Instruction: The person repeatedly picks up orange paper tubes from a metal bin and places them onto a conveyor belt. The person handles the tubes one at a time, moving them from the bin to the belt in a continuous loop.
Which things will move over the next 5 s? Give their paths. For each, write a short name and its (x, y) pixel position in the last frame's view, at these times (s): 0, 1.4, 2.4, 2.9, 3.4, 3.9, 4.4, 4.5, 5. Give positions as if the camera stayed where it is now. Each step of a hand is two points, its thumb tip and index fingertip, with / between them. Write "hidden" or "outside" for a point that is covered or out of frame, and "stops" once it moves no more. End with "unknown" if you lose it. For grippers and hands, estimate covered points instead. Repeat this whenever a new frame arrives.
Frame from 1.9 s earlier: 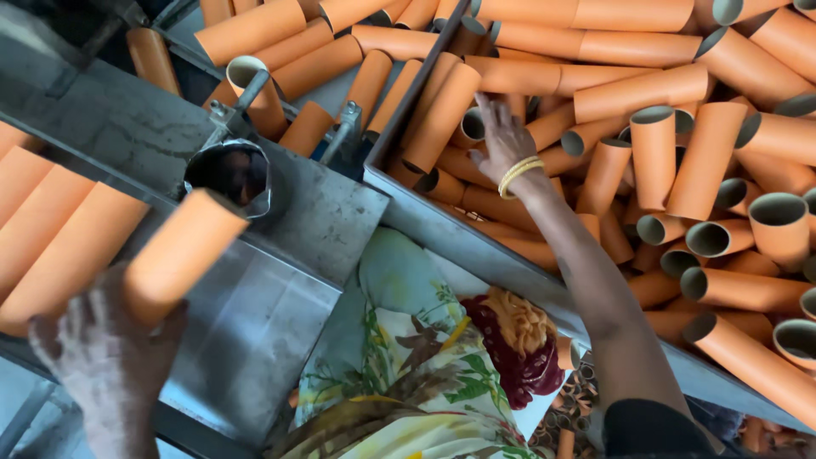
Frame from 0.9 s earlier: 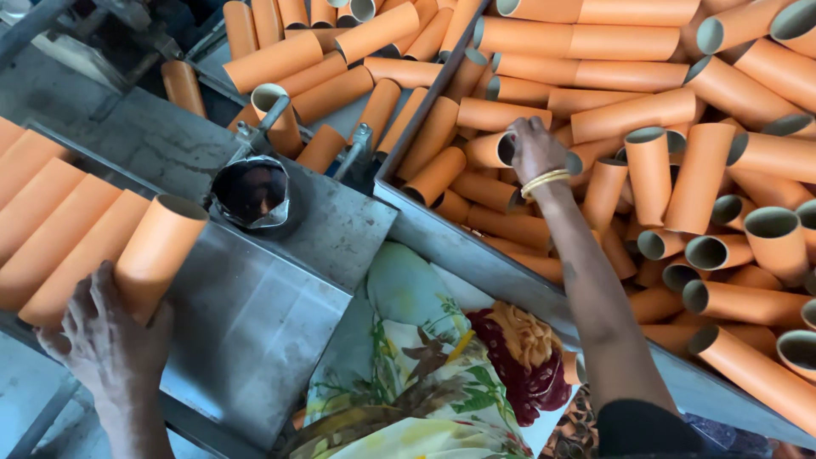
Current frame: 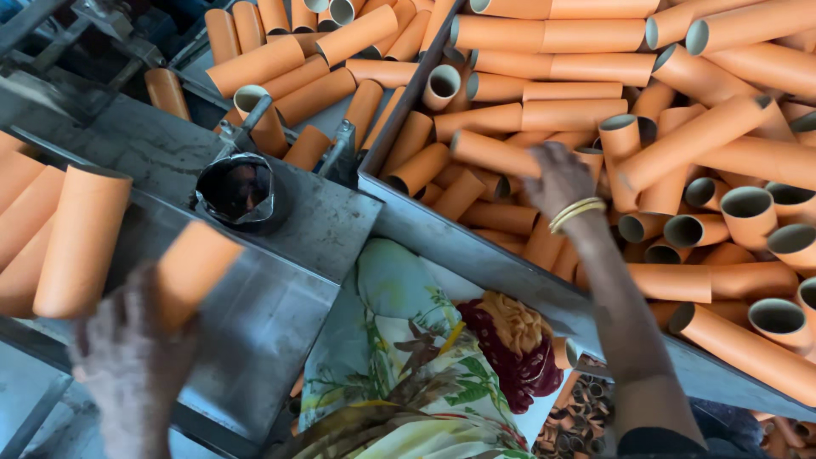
orange paper tube: (194, 272) (86, 256) (86, 256) (86, 256) (86, 256) hidden hidden hidden hidden
orange paper tube: hidden (253, 268) (94, 233) stops
orange paper tube: hidden (639, 185) (542, 200) (310, 281) (135, 266) (110, 265) stops
orange paper tube: (650, 282) (650, 282) (650, 282) (650, 282) (634, 282) (588, 246) (398, 307) (331, 285) (115, 259)
left hand: (197, 315)/(151, 271) (239, 316)/(201, 257) (293, 317)/(256, 260) (284, 327)/(260, 260) (141, 324)/(87, 296) (303, 313)/(274, 257) (352, 351)/(349, 278) (296, 338)/(277, 270) (156, 328)/(98, 298)
right hand: (522, 181)/(531, 150) (522, 183)/(537, 145) (549, 204)/(583, 169) (472, 263)/(479, 205) (654, 260)/(686, 246) (621, 230)/(640, 216) (441, 298)/(446, 256) (496, 236)/(509, 196) (580, 263)/(597, 218)

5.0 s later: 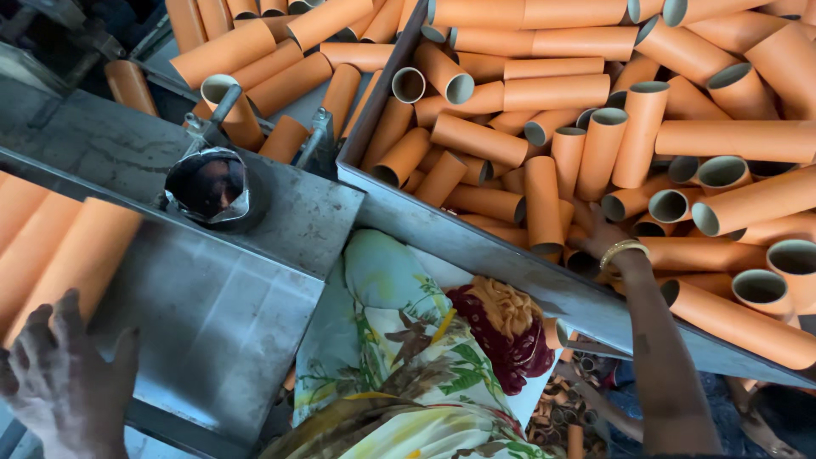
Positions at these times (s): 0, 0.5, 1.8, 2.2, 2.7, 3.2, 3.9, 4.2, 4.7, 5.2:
orange paper tube: (79, 268) (78, 241) (78, 241) (78, 241) (78, 241) hidden hidden hidden hidden hidden
orange paper tube: (581, 227) (610, 197) (85, 263) (30, 246) (30, 246) (30, 246) (30, 246) (30, 246) hidden hidden
orange paper tube: (543, 204) (543, 204) (542, 212) (480, 196) (199, 262) (89, 264) (51, 260) stops
orange paper tube: (479, 139) (479, 139) (479, 139) (479, 139) (479, 139) (478, 131) (274, 264) (133, 281) (121, 281) (59, 291)
orange paper tube: (439, 181) (439, 181) (439, 181) (439, 181) (439, 181) (439, 181) (439, 181) (439, 181) (435, 190) (454, 158)
left hand: (136, 335)/(70, 308) (209, 318)/(155, 277) (166, 316)/(110, 286) (353, 319)/(316, 251) (208, 317)/(147, 267) (118, 324)/(61, 303) (254, 317)/(222, 254) (141, 335)/(85, 299) (138, 331)/(85, 315) (175, 317)/(118, 293)
right hand: (566, 244)/(581, 198) (608, 219)/(634, 190) (524, 185)/(539, 152) (482, 224)/(521, 164) (458, 167)/(462, 123) (502, 160)/(518, 119) (429, 192)/(419, 161) (467, 153)/(477, 148) (442, 182)/(438, 175) (506, 154)/(490, 135)

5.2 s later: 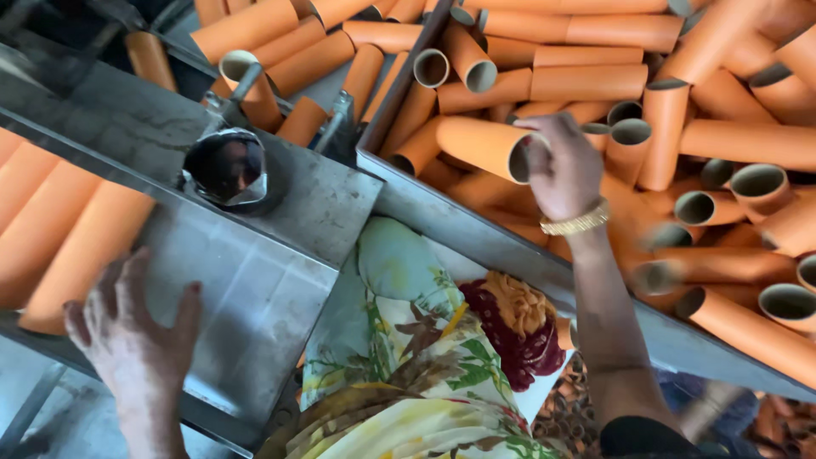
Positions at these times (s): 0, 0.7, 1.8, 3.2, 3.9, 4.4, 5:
orange paper tube: (488, 148) (211, 253) (29, 265) hidden hidden hidden hidden
pair of orange paper tubes: hidden hidden hidden (160, 236) (156, 247) (94, 212) (94, 212)
orange paper tube: hidden hidden hidden (534, 210) (526, 204) (530, 189) (370, 305)
left hand: (197, 290)/(144, 261) (210, 300)/(169, 249) (109, 279)/(33, 262) (181, 292)/(118, 264) (167, 287)/(103, 263) (161, 283)/(110, 270) (365, 330)/(356, 253)
right hand: (537, 149)/(522, 129) (542, 173)/(546, 141) unknown

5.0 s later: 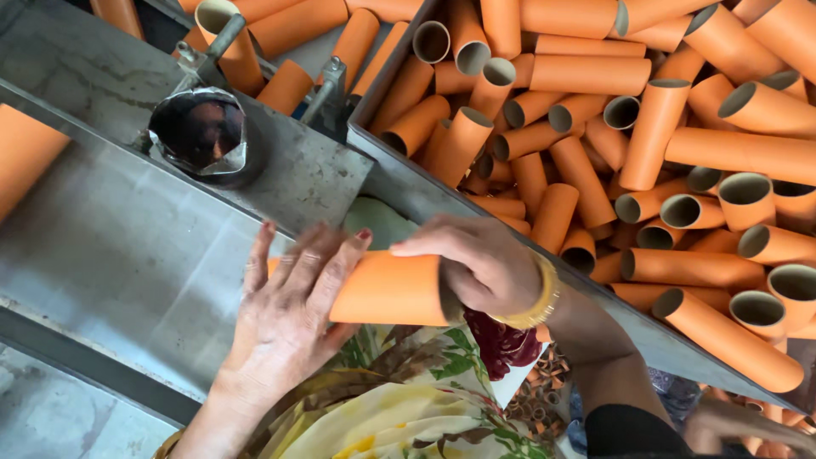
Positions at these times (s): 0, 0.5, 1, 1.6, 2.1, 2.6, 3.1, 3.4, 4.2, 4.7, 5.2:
orange paper tube: (370, 288) (82, 215) (47, 213) outside outside outside outside outside hidden hidden hidden
orange paper tube: hidden hidden hidden (481, 115) (289, 263) (218, 233) outside outside outside hidden hidden
orange paper tube: (459, 148) (448, 145) (456, 133) (498, 194) (322, 331) (300, 334) (261, 354) (181, 384) outside stops
orange paper tube: hidden hidden hidden hidden hidden hidden hidden hidden (477, 102) (501, 114) (373, 388)
orange paper tube: hidden hidden hidden hidden hidden hidden hidden hidden hidden (498, 179) (392, 431)
left hand: (354, 311)/(350, 231) (108, 272)/(33, 229) (100, 267)/(29, 237) (268, 296)/(191, 227) (263, 302)/(217, 219) (220, 288)/(166, 222) (187, 272)/(124, 216) (296, 329)/(284, 252) (136, 283)/(73, 249) (163, 279)/(113, 237) (361, 337)/(340, 250)
right hand: (446, 241)/(415, 227) (444, 137)/(453, 112) (447, 137)/(451, 116) (541, 191)/(554, 126) (408, 270)/(400, 214) (400, 271)/(396, 214) (374, 289)/(370, 228) (338, 323)/(324, 250) (474, 137)/(477, 78) (510, 137)/(517, 99) (420, 334)/(407, 328)

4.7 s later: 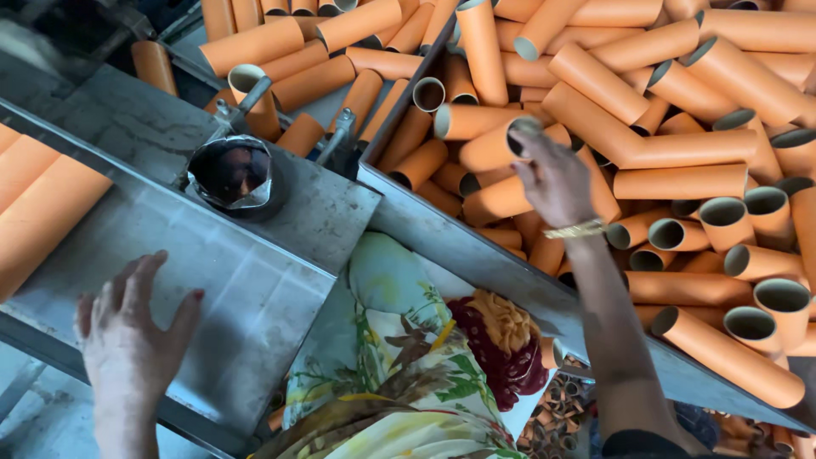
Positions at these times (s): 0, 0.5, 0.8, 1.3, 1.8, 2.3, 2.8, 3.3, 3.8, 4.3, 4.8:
orange paper tube: (500, 144) (403, 301) (178, 268) (172, 199) (172, 199) (172, 199) hidden hidden hidden hidden hidden
orange paper tube: (500, 200) (413, 359) (415, 304) (401, 300) (177, 257) (138, 235) (154, 174) (154, 174) (154, 174) hidden hidden
orange paper tube: hidden hidden hidden hidden hidden (573, 200) (457, 253) (157, 239) (108, 223) outside outside
orange paper tube: hidden hidden hidden hidden hidden hidden hidden hidden hidden (554, 170) (249, 211)
orange paper tube: hidden hidden hidden hidden hidden hidden hidden hidden hidden (577, 216) (434, 251)
left hand: (200, 295)/(161, 255) (379, 344)/(361, 262) (191, 315)/(139, 253) (356, 358)/(335, 272) (183, 300)/(143, 238) (165, 295)/(115, 256) (387, 337)/(369, 251) (168, 290)/(118, 230) (142, 289)/(86, 254) (338, 304)/(309, 238) (189, 305)/(139, 247)
right hand: (511, 166)/(516, 133) (433, 335)/(421, 327) (427, 291)/(422, 273) (405, 308)/(399, 302) (506, 182)/(512, 148) (572, 161)/(594, 138) (477, 295)/(479, 293) (558, 167)/(577, 137) (570, 168)/(582, 155) (611, 195)/(622, 192) (459, 260)/(474, 242)

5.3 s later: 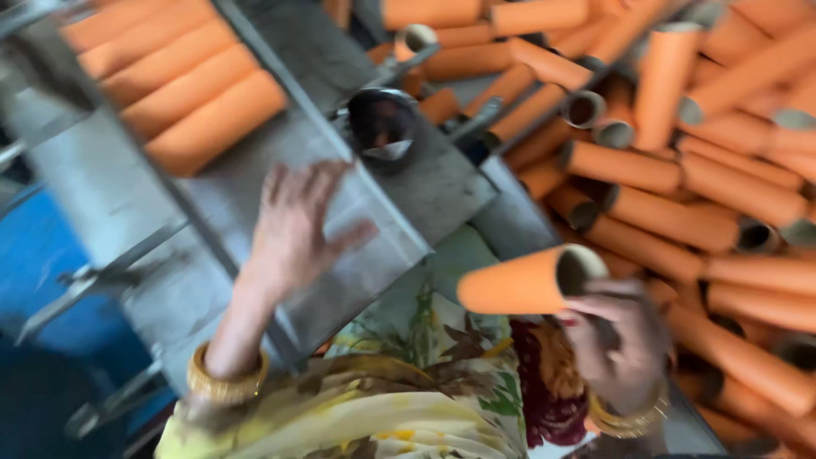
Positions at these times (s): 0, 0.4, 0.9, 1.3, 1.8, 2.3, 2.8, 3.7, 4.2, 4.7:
orange paper tube: (530, 282) (394, 235) (264, 155) (211, 106) (211, 106) (211, 106) (211, 106) (211, 106) hidden hidden
pair of orange paper tubes: hidden (707, 240) (659, 245) (684, 224) (384, 213) (286, 164) (263, 126) (267, 104) stops
orange paper tube: hidden hidden hidden hidden (610, 158) (610, 158) (607, 173) (605, 157) (444, 242) (279, 151)
left hand: (362, 235)/(344, 169) (376, 268)/(383, 198) (269, 204)/(247, 160) (278, 205)/(249, 165) (250, 191)/(223, 158) (303, 231)/(270, 156) (278, 199)/(233, 154) (305, 214)/(275, 164) (399, 279)/(408, 198) (256, 198)/(235, 150)
right hand: (566, 307)/(576, 301) (559, 269)/(571, 249) (697, 260)/(713, 250) (713, 238)/(734, 229) (466, 211)/(462, 196) (359, 194)/(365, 138) (618, 163)/(664, 140) (578, 174)/(620, 140) (516, 254)/(532, 198) (646, 213)/(667, 199)

